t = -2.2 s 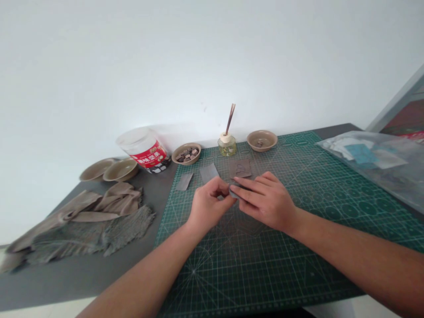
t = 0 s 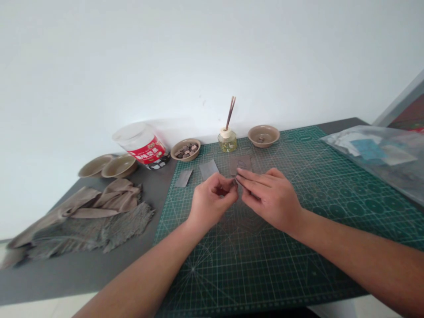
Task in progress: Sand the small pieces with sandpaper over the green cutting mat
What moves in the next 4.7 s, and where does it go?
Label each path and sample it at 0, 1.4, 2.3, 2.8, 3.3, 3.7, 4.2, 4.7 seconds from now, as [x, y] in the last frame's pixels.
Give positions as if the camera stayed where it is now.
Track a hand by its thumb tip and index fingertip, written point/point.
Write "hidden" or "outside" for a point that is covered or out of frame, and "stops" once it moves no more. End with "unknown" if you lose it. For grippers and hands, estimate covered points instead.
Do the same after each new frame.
small dark stone-like piece: [233, 179] [230, 178] [231, 178] [231, 179] [233, 179] [231, 178] [238, 185] [240, 203]
small blue-gray sandpaper piece: [237, 182] [235, 182] [238, 181] [235, 185] [238, 198] [240, 208] stops
left hand: [236, 190]/[231, 191] [235, 186]/[227, 188] [235, 184]/[228, 188] [236, 186]/[230, 189] [236, 186]/[228, 188] [233, 183]/[228, 182] [238, 191]/[238, 182] [235, 204]/[239, 199]
right hand: [244, 190]/[233, 182] [244, 188]/[232, 177] [245, 185]/[235, 172] [245, 190]/[230, 178] [243, 190]/[232, 179] [242, 190]/[238, 175] [246, 195]/[238, 186] [246, 211]/[247, 211]

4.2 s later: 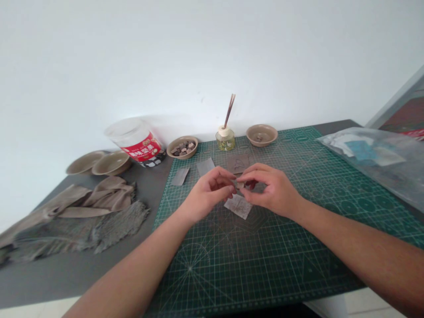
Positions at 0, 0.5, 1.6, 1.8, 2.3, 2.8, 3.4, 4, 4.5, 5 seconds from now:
small dark stone-like piece: [237, 184] [238, 202] [237, 201] [239, 199] [244, 200] [247, 201] [241, 199] stops
left hand: [236, 190]/[236, 181] [233, 203]/[237, 198] stops
right hand: [244, 194]/[237, 185] [244, 210]/[245, 209] [243, 210]/[249, 213] [245, 210]/[249, 212] [248, 208]/[251, 210] [250, 207]/[252, 209] [247, 207]/[250, 208] [245, 204]/[250, 207] [245, 205]/[250, 208] [245, 208]/[250, 210]

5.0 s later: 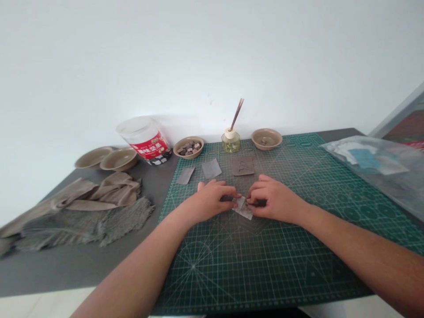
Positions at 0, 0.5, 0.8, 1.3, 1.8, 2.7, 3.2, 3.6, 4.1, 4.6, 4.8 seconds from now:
small dark stone-like piece: [248, 201] [248, 199] [239, 192] [230, 178] [230, 178] [221, 172] [226, 178] [231, 183] [236, 190] [239, 194] [236, 190]
small blue-gray sandpaper piece: [243, 208] [243, 208] [243, 208] [242, 203] [245, 198] [279, 155] [275, 159] [272, 163] stops
worn brown sandpaper square: [243, 165] [243, 165] [243, 165] [243, 165] [243, 165] [243, 165] [243, 165] [243, 165] [249, 183] [248, 180] [251, 178]
left hand: [237, 206]/[238, 201] [237, 206]/[238, 201] [234, 196]/[238, 195] [232, 180]/[228, 183] [230, 180]/[227, 182] [222, 175]/[220, 175] [216, 170]/[213, 171] [212, 168]/[210, 169] [236, 198]/[238, 196] [237, 199]/[240, 198] [238, 194]/[238, 193]
right hand: [249, 209]/[254, 211] [247, 206]/[254, 209] [243, 201]/[242, 200] [243, 216]/[246, 197] [248, 207]/[244, 196] [276, 160]/[276, 159] [248, 180]/[249, 168] [240, 171]/[243, 173] [255, 197]/[255, 189] [253, 183]/[255, 184] [254, 183]/[246, 165]

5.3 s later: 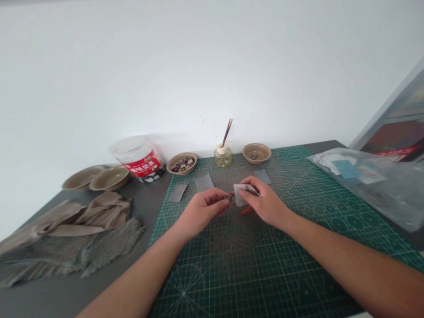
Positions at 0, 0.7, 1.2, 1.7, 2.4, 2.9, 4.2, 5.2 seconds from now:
small dark stone-like piece: [229, 198] [229, 202] [228, 203] [228, 203] [228, 206] [226, 207] [227, 208] [226, 199]
worn brown sandpaper square: [244, 194] [245, 195] [245, 194] [241, 201] [241, 205] [240, 206] [239, 209] [246, 189]
left hand: [230, 203]/[232, 201] [232, 209]/[224, 204] [233, 214]/[228, 201] [233, 210]/[231, 201] [232, 215]/[232, 206] [232, 214]/[231, 209] [233, 218]/[234, 210] [228, 204]/[225, 197]
right hand: [238, 193]/[240, 191] [240, 200]/[246, 199] [237, 203]/[237, 200] [235, 209]/[231, 208] [237, 213]/[230, 212] [236, 212]/[228, 210] [236, 216]/[228, 213] [243, 193]/[236, 188]

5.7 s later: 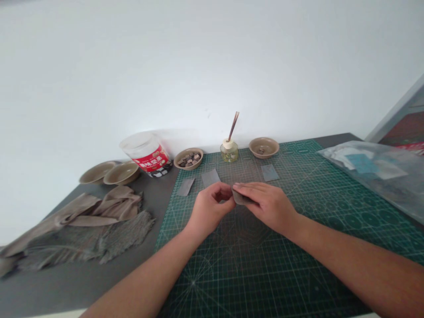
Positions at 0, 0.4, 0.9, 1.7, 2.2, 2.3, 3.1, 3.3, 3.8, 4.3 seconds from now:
small dark stone-like piece: [233, 194] hidden hidden hidden [231, 188] [231, 187] [226, 184] [230, 182] hidden hidden
worn brown sandpaper square: [244, 197] [241, 197] [240, 200] [239, 198] [243, 194] [237, 202] [247, 188] [250, 184] [239, 198] [238, 204]
left hand: [237, 200]/[235, 196] [236, 195]/[230, 197] [235, 195]/[228, 199] [235, 196]/[229, 199] [233, 194]/[227, 197] [235, 195]/[228, 199] [229, 188]/[224, 181] [232, 190]/[230, 180] [236, 195]/[232, 195] [232, 193]/[231, 197]
right hand: [245, 200]/[231, 190] [248, 199]/[231, 187] [247, 204]/[231, 191] [246, 203]/[232, 189] [248, 199]/[234, 181] [246, 204]/[229, 189] [247, 191]/[239, 177] [251, 187]/[243, 174] [247, 201]/[229, 187] [251, 205]/[229, 192]

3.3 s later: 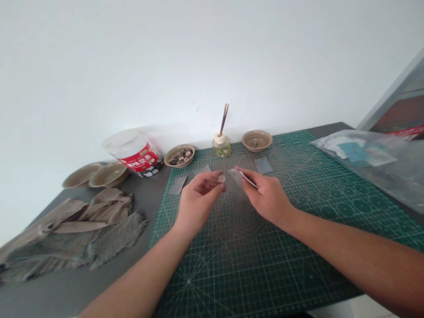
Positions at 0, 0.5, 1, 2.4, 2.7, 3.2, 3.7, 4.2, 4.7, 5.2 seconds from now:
small dark stone-like piece: [222, 178] hidden hidden hidden hidden hidden [225, 188] [222, 182] [221, 186] [220, 181]
worn brown sandpaper square: [242, 178] [231, 194] [230, 200] [230, 199] [233, 196] [233, 193] [234, 189] [241, 181] [233, 194] [242, 184]
left hand: [224, 186]/[221, 176] [228, 191]/[224, 191] [224, 190]/[223, 193] [225, 190]/[221, 195] [225, 192]/[222, 195] [224, 190]/[222, 194] [228, 189]/[221, 193] [226, 187]/[220, 191] [226, 191]/[221, 196] [226, 186]/[219, 190]
right hand: [244, 181]/[234, 169] [240, 197]/[219, 184] [243, 201]/[220, 188] [242, 199]/[220, 182] [244, 199]/[224, 183] [244, 197]/[224, 180] [241, 196]/[224, 177] [244, 187]/[228, 170] [245, 198]/[222, 181] [244, 188]/[230, 173]

